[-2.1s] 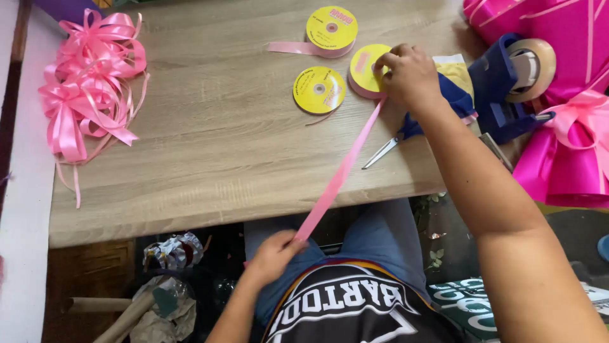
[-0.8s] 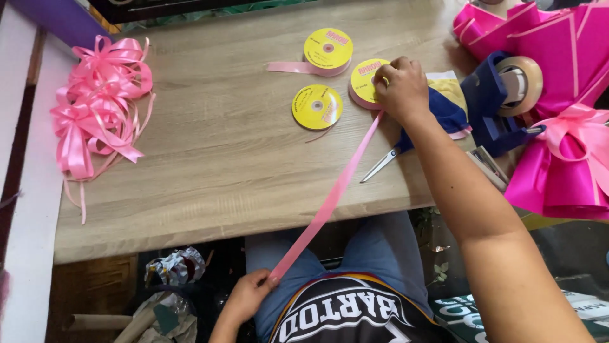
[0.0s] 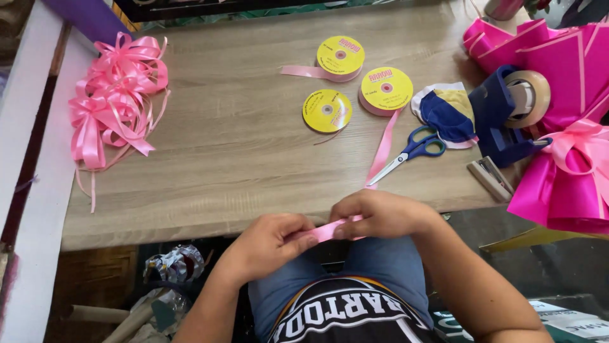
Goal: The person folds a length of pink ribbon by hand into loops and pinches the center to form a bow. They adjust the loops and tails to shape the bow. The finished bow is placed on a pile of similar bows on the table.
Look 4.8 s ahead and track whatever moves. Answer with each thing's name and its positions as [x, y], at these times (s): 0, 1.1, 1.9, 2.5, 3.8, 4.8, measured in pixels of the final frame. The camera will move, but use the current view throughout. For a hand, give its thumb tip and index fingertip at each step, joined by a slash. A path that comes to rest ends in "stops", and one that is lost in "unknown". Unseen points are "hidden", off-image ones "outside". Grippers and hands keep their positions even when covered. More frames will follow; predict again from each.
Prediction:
length of pink satin ribbon: [326, 232] [326, 235] [329, 259] [322, 248] [310, 199] [315, 210]
left hand: [316, 240]/[313, 243] [238, 248]/[236, 250] [291, 239]/[292, 236] [309, 248]/[308, 244] [307, 188]/[301, 184] [296, 183]/[294, 179]
right hand: [337, 236]/[337, 236] [410, 216]/[398, 197] [366, 240]/[349, 198] [333, 261]/[317, 230] [314, 211]/[311, 212] [314, 231]/[312, 227]

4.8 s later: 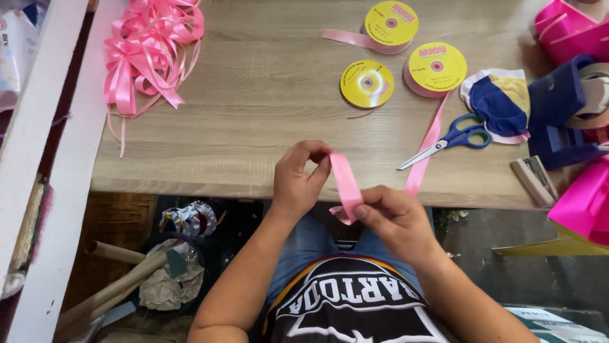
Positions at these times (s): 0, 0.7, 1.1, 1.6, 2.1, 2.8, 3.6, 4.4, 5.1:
length of pink satin ribbon: [346, 186] [364, 165] [357, 173] [355, 164] [357, 162] [343, 172] [346, 172] stops
left hand: [329, 156]/[329, 151] [346, 177]/[346, 172] [348, 172]/[343, 173] [359, 171]/[355, 168] [358, 174]/[351, 171] [336, 176]/[335, 169] [350, 184]/[344, 175] [347, 183]/[344, 181] [350, 182]/[344, 181]
right hand: [344, 206]/[342, 203] [370, 170]/[368, 170] [360, 172]/[355, 161] [360, 170]/[360, 163] [362, 168]/[364, 162] [377, 169]/[372, 159] [352, 178]/[358, 176] [356, 183]/[360, 179] [355, 183]/[362, 177]

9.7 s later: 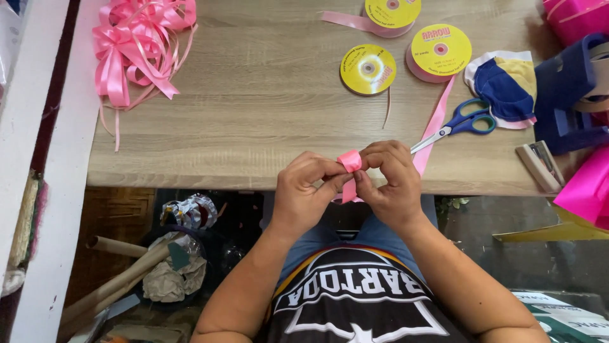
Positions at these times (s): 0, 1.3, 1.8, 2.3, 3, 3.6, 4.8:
length of pink satin ribbon: [350, 167] [359, 170] [360, 171] [356, 168] [360, 160] [351, 151] [347, 152]
left hand: [351, 174]/[348, 172] [357, 179]/[353, 171] [360, 180]/[355, 174] [361, 180]/[353, 171] [364, 166]/[358, 161] [351, 157]/[345, 157] [354, 160]/[344, 158]
right hand: [355, 166]/[362, 170] [360, 172]/[368, 175] [361, 173]/[370, 176] [362, 174]/[365, 174] [377, 168]/[367, 165] [368, 183]/[355, 158] [364, 170]/[355, 160]

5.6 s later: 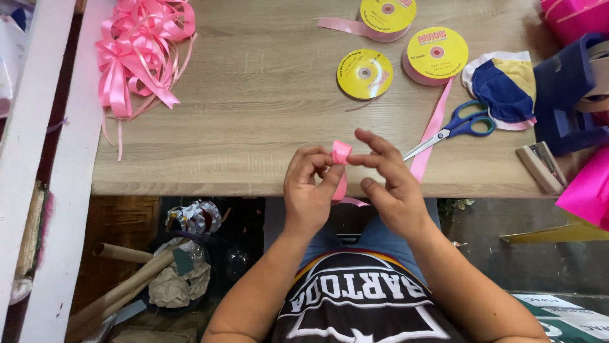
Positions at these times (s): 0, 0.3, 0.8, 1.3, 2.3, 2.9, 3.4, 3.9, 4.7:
length of pink satin ribbon: [341, 159] [344, 167] [344, 169] [344, 171] [322, 174] [342, 178] [344, 176] [344, 176] [349, 177]
left hand: [342, 163]/[334, 163] [340, 165]/[339, 163] [343, 168]/[342, 163] [339, 161]/[338, 160] [314, 153]/[312, 153] [337, 168]/[337, 168] [337, 167]/[336, 168] [337, 166]/[336, 166] [343, 175]/[342, 174]
right hand: [364, 181]/[350, 160] [354, 162]/[355, 141] [351, 157]/[347, 147] [344, 175]/[350, 174] [358, 216]/[349, 213] [355, 168]/[381, 156] [349, 170]/[358, 166] [347, 176]/[353, 173] [348, 178]/[349, 175]

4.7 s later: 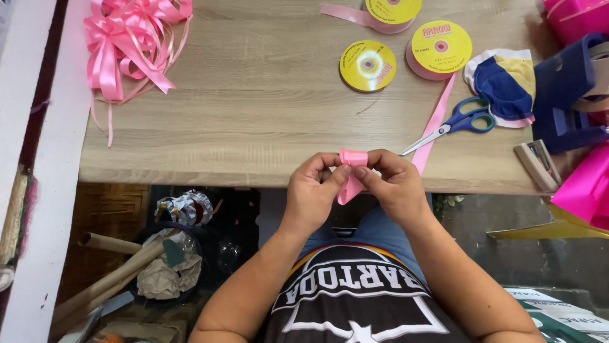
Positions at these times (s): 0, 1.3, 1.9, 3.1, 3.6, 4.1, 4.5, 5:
length of pink satin ribbon: [352, 170] [350, 174] [351, 173] [347, 172] [340, 170] [343, 174] [344, 171] [342, 168]
right hand: [351, 171]/[352, 167] [356, 174]/[361, 172] [356, 175]/[359, 173] [354, 169]/[360, 173] [354, 189]/[342, 169] [369, 188]/[350, 176] [368, 192]/[348, 176] [367, 197]/[345, 170]

